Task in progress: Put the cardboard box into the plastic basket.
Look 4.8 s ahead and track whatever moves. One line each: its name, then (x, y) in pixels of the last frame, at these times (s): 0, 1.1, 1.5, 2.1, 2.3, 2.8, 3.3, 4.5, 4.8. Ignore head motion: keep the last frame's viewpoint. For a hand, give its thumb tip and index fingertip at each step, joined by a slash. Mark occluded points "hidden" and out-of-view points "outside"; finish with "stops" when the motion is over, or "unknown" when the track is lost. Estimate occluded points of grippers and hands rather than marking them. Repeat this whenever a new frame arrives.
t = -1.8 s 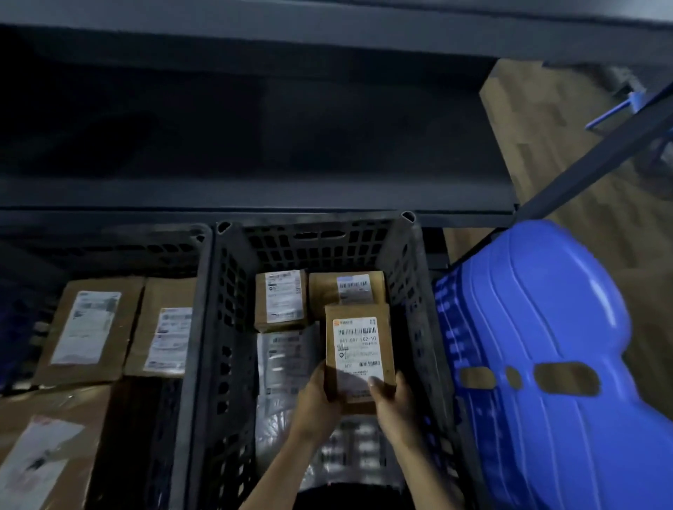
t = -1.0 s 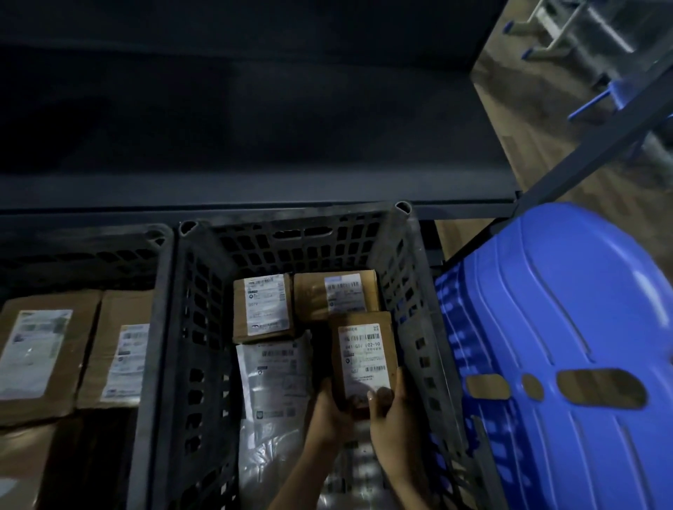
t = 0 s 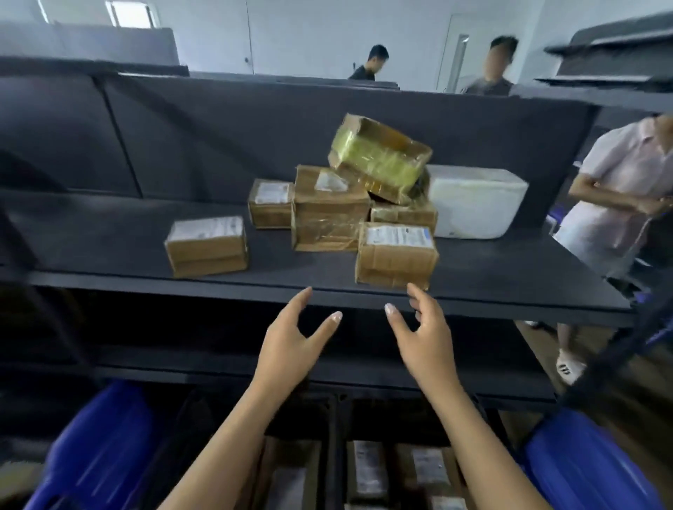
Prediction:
cardboard box with blue-marked label: (396, 254) (387, 246) (331, 287) (244, 308) (265, 319) (258, 353) (265, 384) outside outside
left hand: (340, 314)/(311, 282) (362, 245)/(359, 253) (279, 258)/(280, 251) (211, 310)/(233, 301) (235, 348)/(236, 309) (231, 387)/(241, 344) (240, 411)/(242, 378) outside outside
right hand: (387, 304)/(407, 280) (398, 266)/(418, 244) (364, 319)/(383, 281) (273, 341)/(305, 299) (259, 371)/(288, 323) (283, 394)/(331, 337) (293, 420)/(315, 387) outside outside

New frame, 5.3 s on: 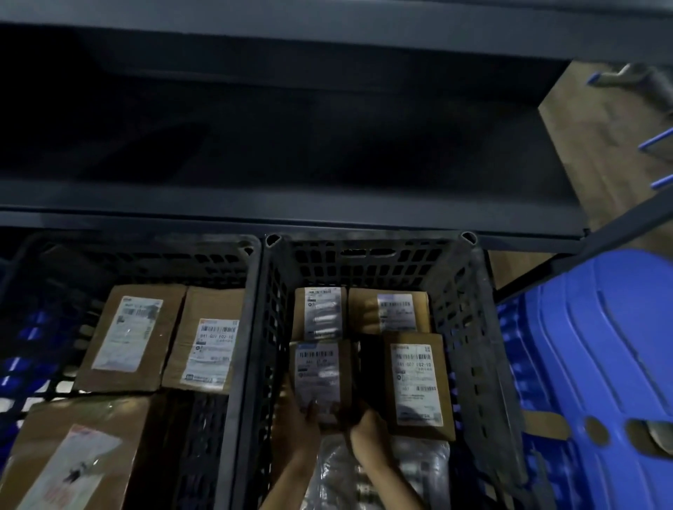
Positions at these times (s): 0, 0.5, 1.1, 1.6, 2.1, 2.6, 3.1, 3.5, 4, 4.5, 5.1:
small cardboard box labelled 247-247-A02-060: outside outside outside outside outside hidden hidden hidden hidden (391, 338) (351, 303)
right hand: (343, 405)/(349, 402) (334, 266)/(364, 219) outside outside outside unknown

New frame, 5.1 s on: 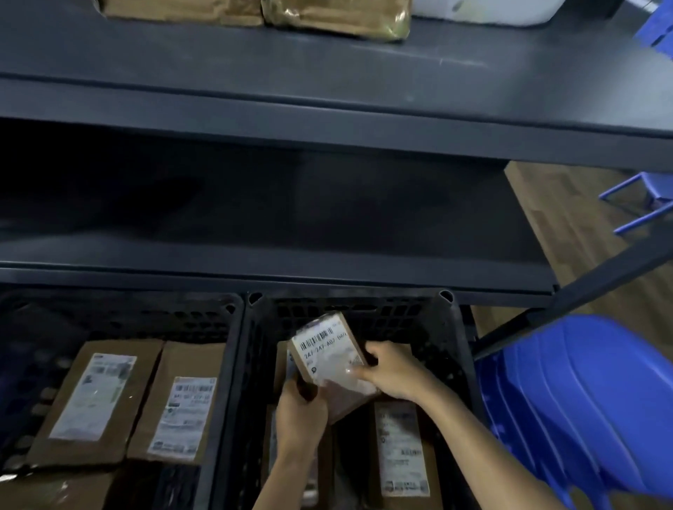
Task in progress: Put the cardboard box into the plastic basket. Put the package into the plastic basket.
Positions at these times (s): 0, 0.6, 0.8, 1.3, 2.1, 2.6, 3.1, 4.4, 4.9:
small cardboard box labelled 247-247-A02-060: (332, 364) (372, 362) (373, 361) (372, 361) (369, 350) (372, 362) stops
cardboard package wrapped in yellow tape: outside outside outside outside outside outside outside outside (161, 275)
left hand: (325, 377)/(314, 377) (383, 380)/(376, 384) (383, 380)/(381, 381) (383, 378)/(377, 381) (382, 359)/(372, 371) (362, 137)/(317, 130) outside unknown
right hand: (346, 367)/(348, 359) (383, 350)/(377, 321) (381, 347)/(374, 324) (379, 349)/(369, 327) (376, 331)/(384, 307) (390, 151)/(400, 137) outside unknown

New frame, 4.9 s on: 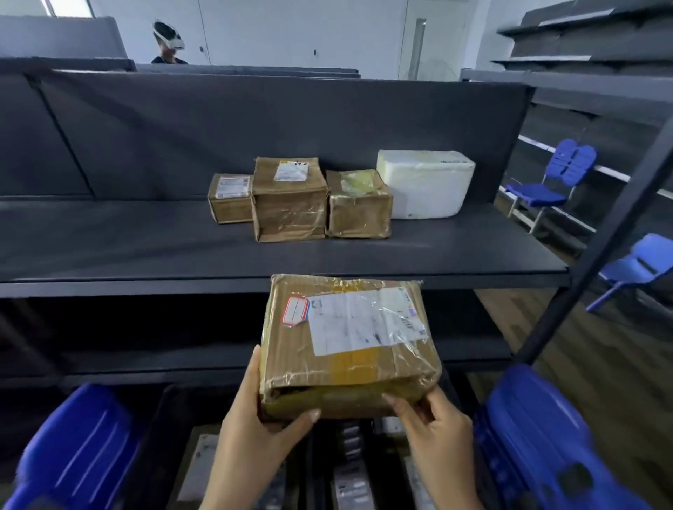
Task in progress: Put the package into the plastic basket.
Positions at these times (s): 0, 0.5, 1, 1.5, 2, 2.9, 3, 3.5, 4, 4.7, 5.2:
cardboard package wrapped in yellow tape: (348, 342) (268, 478) outside outside outside (273, 448) (264, 443) (194, 482) (229, 508) outside outside
left hand: (318, 421)/(275, 340) outside/(201, 461) outside/(197, 453) (183, 505)/(198, 404) outside/(281, 484) (237, 453)/(229, 422) (231, 482)/(231, 446) outside outside outside outside
right hand: (381, 402)/(392, 381) outside (402, 462)/(393, 401) (313, 495)/(313, 464) (280, 487)/(268, 458) (302, 469)/(306, 474) (294, 462)/(295, 475) (213, 508)/(228, 503) outside outside outside

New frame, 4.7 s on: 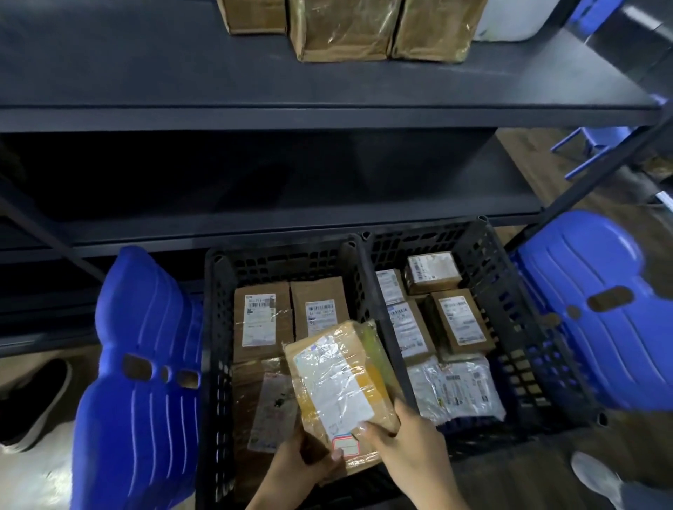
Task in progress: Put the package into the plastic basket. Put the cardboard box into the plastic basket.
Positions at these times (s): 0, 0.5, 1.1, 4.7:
left hand: (340, 457)/(322, 417) (337, 462)/(322, 451) (348, 441)/(328, 431) unknown
right hand: (358, 416)/(378, 381) (361, 423)/(380, 405) (366, 420)/(375, 413) unknown

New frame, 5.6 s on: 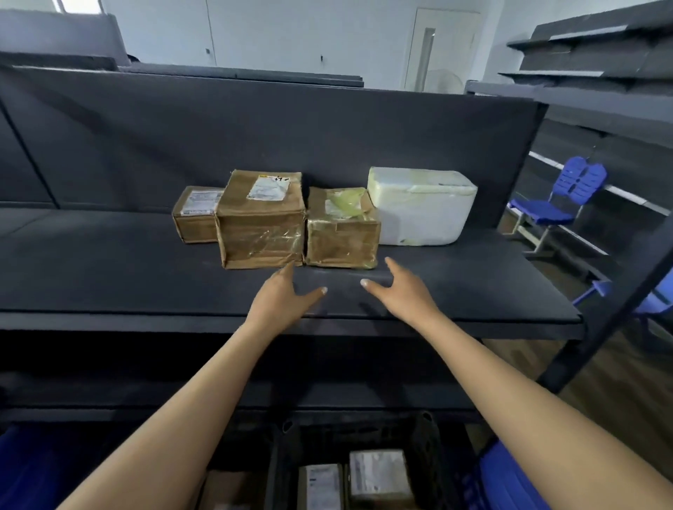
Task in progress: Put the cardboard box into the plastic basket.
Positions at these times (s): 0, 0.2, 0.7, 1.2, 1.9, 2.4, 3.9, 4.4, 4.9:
cardboard box with yellow-green tape patch: (342, 227) (342, 227) (345, 224) (357, 241) (330, 347) outside (141, 509) (138, 509) (135, 508)
left hand: (327, 286)/(290, 256) (332, 260)/(311, 244) (333, 247)/(317, 240) (352, 257)/(330, 249) (288, 381)/(298, 393) outside outside outside outside/(121, 508)
right hand: (360, 277)/(387, 252) (364, 257)/(389, 239) (359, 239)/(367, 240) (381, 273)/(380, 266) (384, 445)/(382, 363) outside outside outside outside

